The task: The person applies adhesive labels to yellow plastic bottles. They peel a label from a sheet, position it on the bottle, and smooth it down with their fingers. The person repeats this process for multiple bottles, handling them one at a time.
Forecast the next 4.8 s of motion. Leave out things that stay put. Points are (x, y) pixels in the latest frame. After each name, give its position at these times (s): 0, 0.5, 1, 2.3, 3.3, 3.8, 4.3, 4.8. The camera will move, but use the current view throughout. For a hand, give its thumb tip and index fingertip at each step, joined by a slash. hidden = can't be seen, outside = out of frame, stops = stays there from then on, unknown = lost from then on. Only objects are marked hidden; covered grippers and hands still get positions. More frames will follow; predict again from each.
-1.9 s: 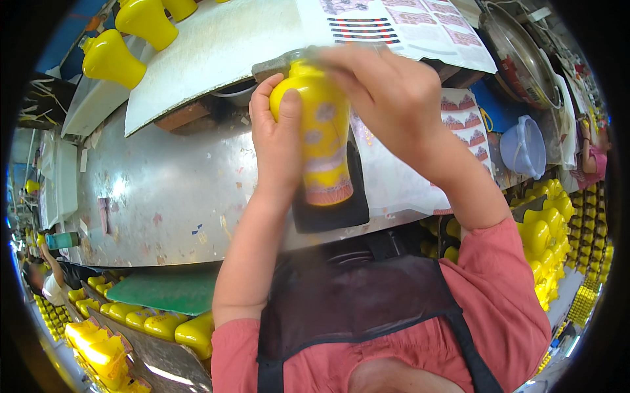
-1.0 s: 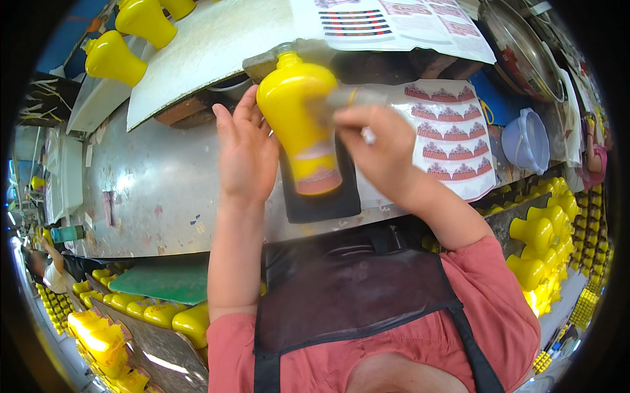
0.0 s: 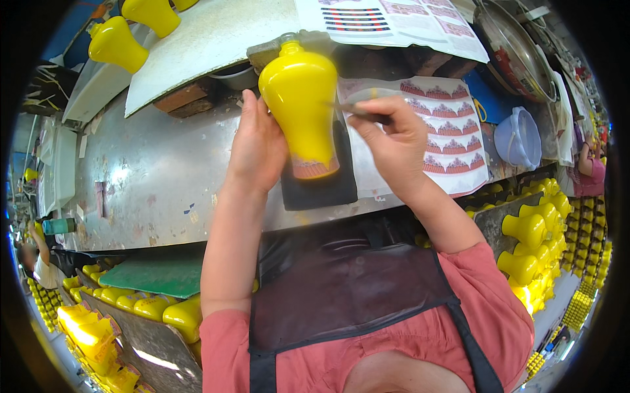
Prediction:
yellow vase-shaped bottle with red patterned base band: (303, 108) (305, 109) (304, 112) (299, 116) (294, 117) (293, 117) (291, 117) (288, 113)
flat brown scraper: (360, 112) (377, 141) (399, 159) (419, 68) (525, 49) (416, 32) (460, 76) (493, 123)
left hand: (240, 88)/(283, 81) (281, 90)/(265, 76) (293, 98)/(273, 77) (287, 118)/(272, 91) (279, 118)/(268, 92) (279, 119)/(269, 92) (274, 117)/(264, 95) (268, 111)/(262, 90)
right hand: (350, 127)/(358, 114) (358, 104)/(350, 104) (385, 119)/(379, 111) (414, 37)/(409, 34) (508, 28)/(506, 33) (389, 7)/(386, 15) (509, 51)/(512, 58) (476, 94)/(478, 107)

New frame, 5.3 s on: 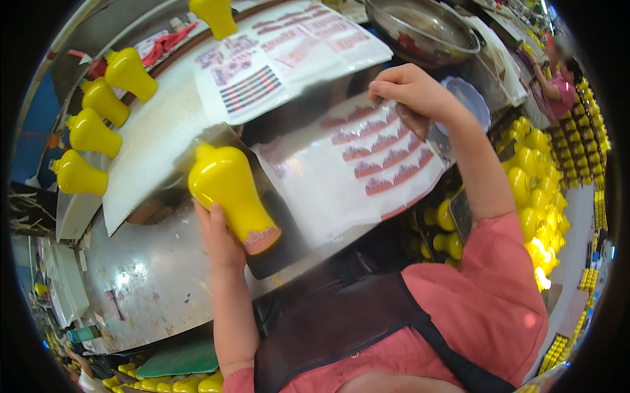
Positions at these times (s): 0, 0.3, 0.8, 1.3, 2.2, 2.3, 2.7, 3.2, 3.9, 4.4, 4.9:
flat brown scraper: (413, 121) (328, 102) (339, 103) (366, 119) (307, 109) (290, 159) (286, 181) (282, 204) (285, 218) (298, 219) (297, 231)
clear decal label with red lettering: (298, 53) (298, 53) (297, 57) (319, 56) (232, 123) (208, 143) (219, 188) (222, 188) (218, 194) (223, 190) (227, 186)
left hand: (216, 202)/(206, 181) (221, 203)/(207, 181) (226, 203)/(209, 182) (227, 203)/(208, 181) (231, 195)/(202, 174) (225, 195)/(197, 174) (217, 168)/(197, 154) (245, 202)/(196, 183) (240, 200)/(196, 171) (228, 211)/(187, 180) (237, 215)/(198, 188)
right hand: (375, 90)/(378, 97) (307, 67)/(306, 65) (319, 67)/(317, 68) (340, 84)/(329, 70) (238, 91)/(247, 96) (224, 127)/(221, 120) (259, 227)/(245, 212) (242, 184)/(221, 166) (244, 185)/(215, 153) (250, 197)/(235, 142) (255, 207)/(252, 140)

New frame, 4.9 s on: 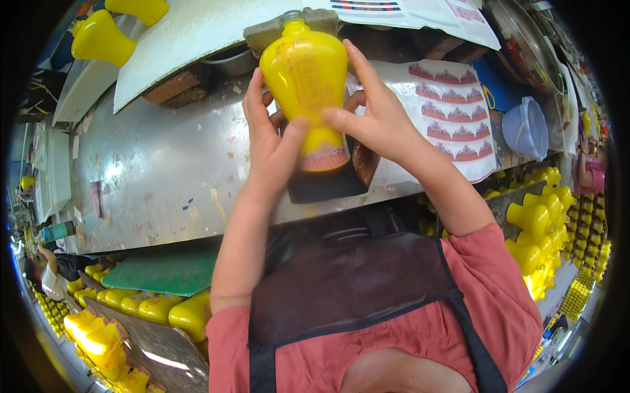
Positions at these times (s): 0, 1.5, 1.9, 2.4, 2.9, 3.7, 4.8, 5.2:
flat brown scraper: (364, 162) (370, 170) (369, 169) (374, 151) (364, 155) (366, 152) (401, 122) (404, 124)
clear decal label with red lettering: (309, 79) (311, 80) (310, 80) (309, 78) (304, 76) (304, 74) (344, 85) (336, 81)
right hand: (328, 117)/(348, 45) (332, 120)/(350, 55) (330, 122)/(351, 54) (335, 102)/(352, 42) (321, 111)/(338, 38) (323, 104)/(342, 33) (375, 44)/(326, 79) (379, 42)/(334, 71)

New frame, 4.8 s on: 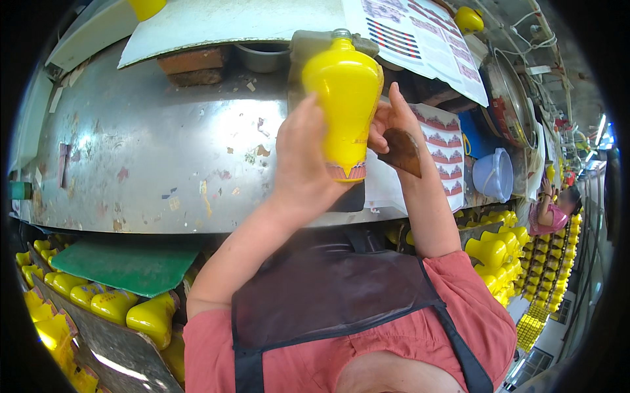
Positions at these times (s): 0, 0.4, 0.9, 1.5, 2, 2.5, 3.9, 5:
yellow vase-shaped bottle with red patterned base band: (344, 108) (341, 103) (325, 104) (326, 103) (331, 102) (323, 104) (331, 106) (335, 105)
flat brown scraper: (402, 152) (404, 154) (393, 180) (387, 182) (392, 181) (377, 167) (371, 179) hidden
clear decal label with red lettering: (372, 110) (365, 104) (305, 95) (305, 99) (310, 100) (319, 91) (331, 92) (330, 91)
left hand: (353, 166)/(319, 101) (348, 164)/(317, 95) (327, 175)/(284, 86) (327, 170)/(285, 86) (329, 170)/(295, 88) (318, 169)/(275, 89) (326, 126)/(286, 81) (343, 124)/(315, 57)
right hand: (397, 82)/(344, 100) (404, 82)/(353, 95) (394, 99)/(364, 89) (383, 97)/(359, 93) (393, 95)/(371, 104) (374, 95)/(356, 88) (342, 124)/(369, 76) (348, 93)/(342, 61)

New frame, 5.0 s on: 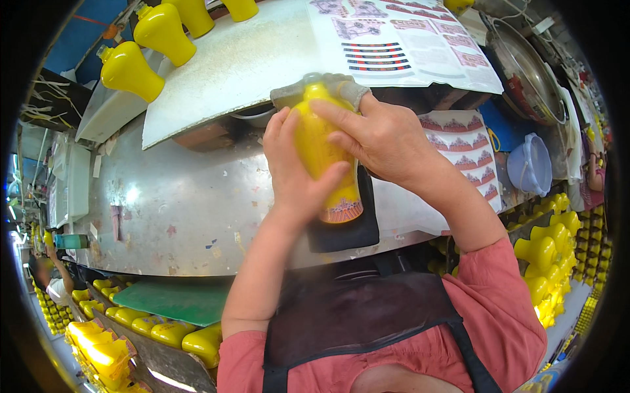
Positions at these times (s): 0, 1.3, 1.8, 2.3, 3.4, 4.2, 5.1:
flat brown scraper: hidden (378, 191) (369, 187) (371, 183) (381, 202) (346, 135) (371, 208)
left hand: (343, 165)/(294, 112) (337, 167)/(308, 113) (331, 155)/(315, 113) (335, 156)/(307, 109) (337, 163)/(310, 111) (339, 160)/(299, 106) (312, 145)/(275, 114)
right hand: (335, 138)/(317, 109) (342, 148)/(337, 104) (324, 128)/(341, 98) (333, 141)/(322, 108) (341, 169)/(353, 95) (349, 121)/(337, 100) (340, 178)/(357, 120)

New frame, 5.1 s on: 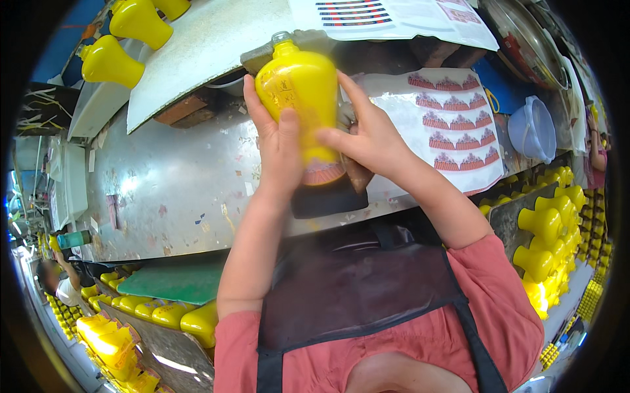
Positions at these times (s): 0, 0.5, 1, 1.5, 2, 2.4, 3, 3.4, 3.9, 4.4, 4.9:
flat brown scraper: (358, 169) (369, 133) (318, 165) (338, 154) (358, 143) (354, 141) (355, 139) (301, 52) (300, 34) (321, 154) (353, 90)
clear decal label with red lettering: (283, 96) (300, 99) (312, 99) (311, 101) (313, 106) (308, 100) (307, 101) (317, 109) (316, 106) (314, 102) (314, 108)
left hand: (285, 104)/(249, 79) (289, 116)/(252, 86) (234, 126)/(255, 83) (239, 109)/(263, 79) (289, 74)/(278, 63) (277, 71)/(280, 64) (263, 72)/(277, 66) (286, 92)/(270, 67) (287, 69)/(277, 54) (260, 67)/(273, 53) (302, 116)/(256, 81)
right hand: (320, 138)/(337, 79) (351, 104)/(349, 73) (341, 148)/(335, 148) (325, 186)/(310, 181) (326, 90)/(318, 72) (311, 105)/(301, 69) (318, 85)/(308, 49) (310, 44)/(295, 23) (314, 47)/(300, 36) (326, 187)/(301, 180) (360, 95)/(351, 75)

